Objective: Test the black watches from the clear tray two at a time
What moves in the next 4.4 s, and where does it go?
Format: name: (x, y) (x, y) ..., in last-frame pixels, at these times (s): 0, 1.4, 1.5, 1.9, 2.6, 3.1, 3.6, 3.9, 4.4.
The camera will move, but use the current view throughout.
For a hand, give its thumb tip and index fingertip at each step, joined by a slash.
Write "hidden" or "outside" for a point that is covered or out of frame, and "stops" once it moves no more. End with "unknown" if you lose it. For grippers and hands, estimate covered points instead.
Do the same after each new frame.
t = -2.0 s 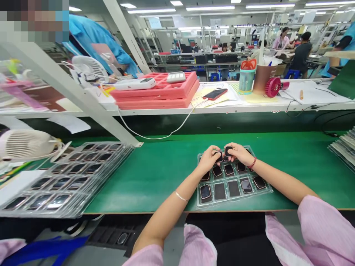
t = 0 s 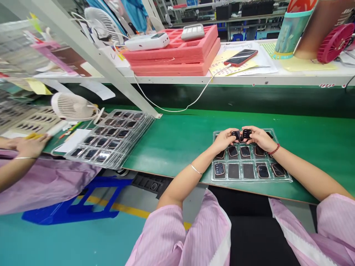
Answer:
right hand: (247, 136)/(243, 128) (243, 137)/(242, 133) (243, 137)/(242, 133) (244, 138)/(242, 132) (246, 141)/(240, 133) (244, 137)/(241, 133) (246, 133)/(242, 134) stops

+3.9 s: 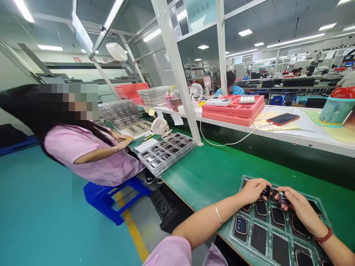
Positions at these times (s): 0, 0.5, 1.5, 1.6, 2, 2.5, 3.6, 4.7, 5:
left hand: (266, 184)/(272, 187) (270, 192)/(272, 188) (271, 192)/(272, 186) (271, 192)/(272, 185) (265, 196)/(271, 186) (264, 194)/(272, 183) (270, 188)/(272, 184) (267, 193)/(271, 181) (267, 194)/(271, 182)
right hand: (282, 191)/(277, 192) (281, 191)/(275, 192) (281, 191)/(275, 192) (281, 191)/(275, 190) (280, 194)/(277, 185) (281, 197)/(277, 184) (282, 190)/(276, 190) (281, 199)/(276, 186) (281, 200)/(275, 186)

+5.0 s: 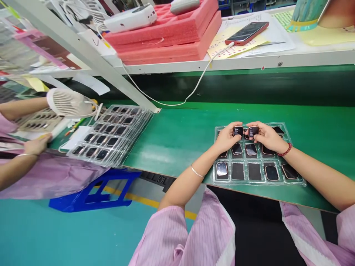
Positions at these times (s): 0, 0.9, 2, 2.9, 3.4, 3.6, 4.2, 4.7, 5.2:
left hand: (240, 137)/(243, 125) (241, 135)/(245, 132) (239, 141)/(243, 130) (239, 137)/(243, 128) (242, 131)/(246, 124) (242, 134)/(245, 126) (242, 132)/(245, 123) (242, 132)/(245, 124) (240, 135)/(242, 119)
right hand: (253, 138)/(247, 127) (251, 131)/(246, 131) (250, 135)/(245, 129) (250, 134)/(246, 127) (252, 131)/(248, 126) (252, 130)/(249, 125) (254, 133)/(249, 123) (254, 134)/(249, 125) (253, 130)/(250, 122)

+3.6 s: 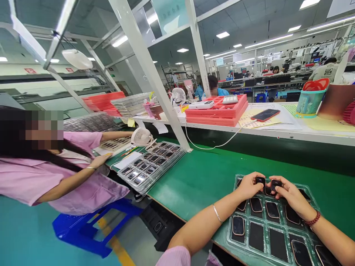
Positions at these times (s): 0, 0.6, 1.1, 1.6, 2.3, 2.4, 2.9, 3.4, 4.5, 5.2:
left hand: (262, 188)/(265, 180) (262, 186)/(265, 177) (262, 186)/(265, 178) (260, 189)/(262, 172) (261, 188)/(264, 174) (262, 187)/(264, 174) (262, 186)/(265, 176) stops

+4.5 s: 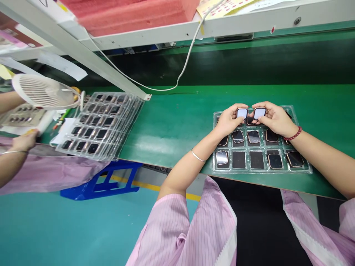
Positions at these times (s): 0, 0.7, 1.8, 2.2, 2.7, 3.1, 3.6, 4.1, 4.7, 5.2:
left hand: (244, 119)/(247, 108) (245, 119)/(247, 108) (245, 111)/(246, 111) (247, 117)/(247, 110) (247, 120)/(247, 109) (244, 121)/(246, 107) (246, 117)/(248, 105) (244, 112)/(248, 112) (245, 117)/(248, 109) (241, 121)/(246, 108)
right hand: (254, 120)/(252, 108) (254, 121)/(252, 108) (254, 118)/(252, 116) (254, 120)/(252, 114) (254, 124)/(252, 112) (257, 123)/(251, 111) (255, 122)/(251, 114) (254, 121)/(252, 119) (256, 119)/(252, 110) (259, 122)/(252, 110)

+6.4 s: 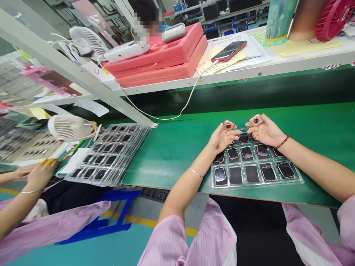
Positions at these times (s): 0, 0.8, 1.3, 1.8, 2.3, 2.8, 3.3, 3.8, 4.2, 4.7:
black smartwatch with rose-gold rim: (229, 126) (236, 134) (236, 133) (236, 135) (236, 134) (236, 136) (235, 136) (236, 135) (236, 135) (240, 159)
black smartwatch with rose-gold rim: (256, 120) (252, 131) (251, 131) (250, 133) (250, 132) (250, 134) (250, 134) (250, 134) (250, 134) hidden
left hand: (223, 122)/(237, 128) (238, 139)/(238, 127) (237, 140)/(239, 128) (236, 141)/(239, 129) (236, 141)/(240, 130) (237, 141)/(240, 130) (239, 137)/(239, 133) (237, 138)/(239, 130) (235, 142)/(239, 130) (240, 177)/(250, 146)
right hand: (260, 114)/(246, 126) (246, 137)/(246, 129) (247, 139)/(245, 130) (247, 139)/(245, 132) stops

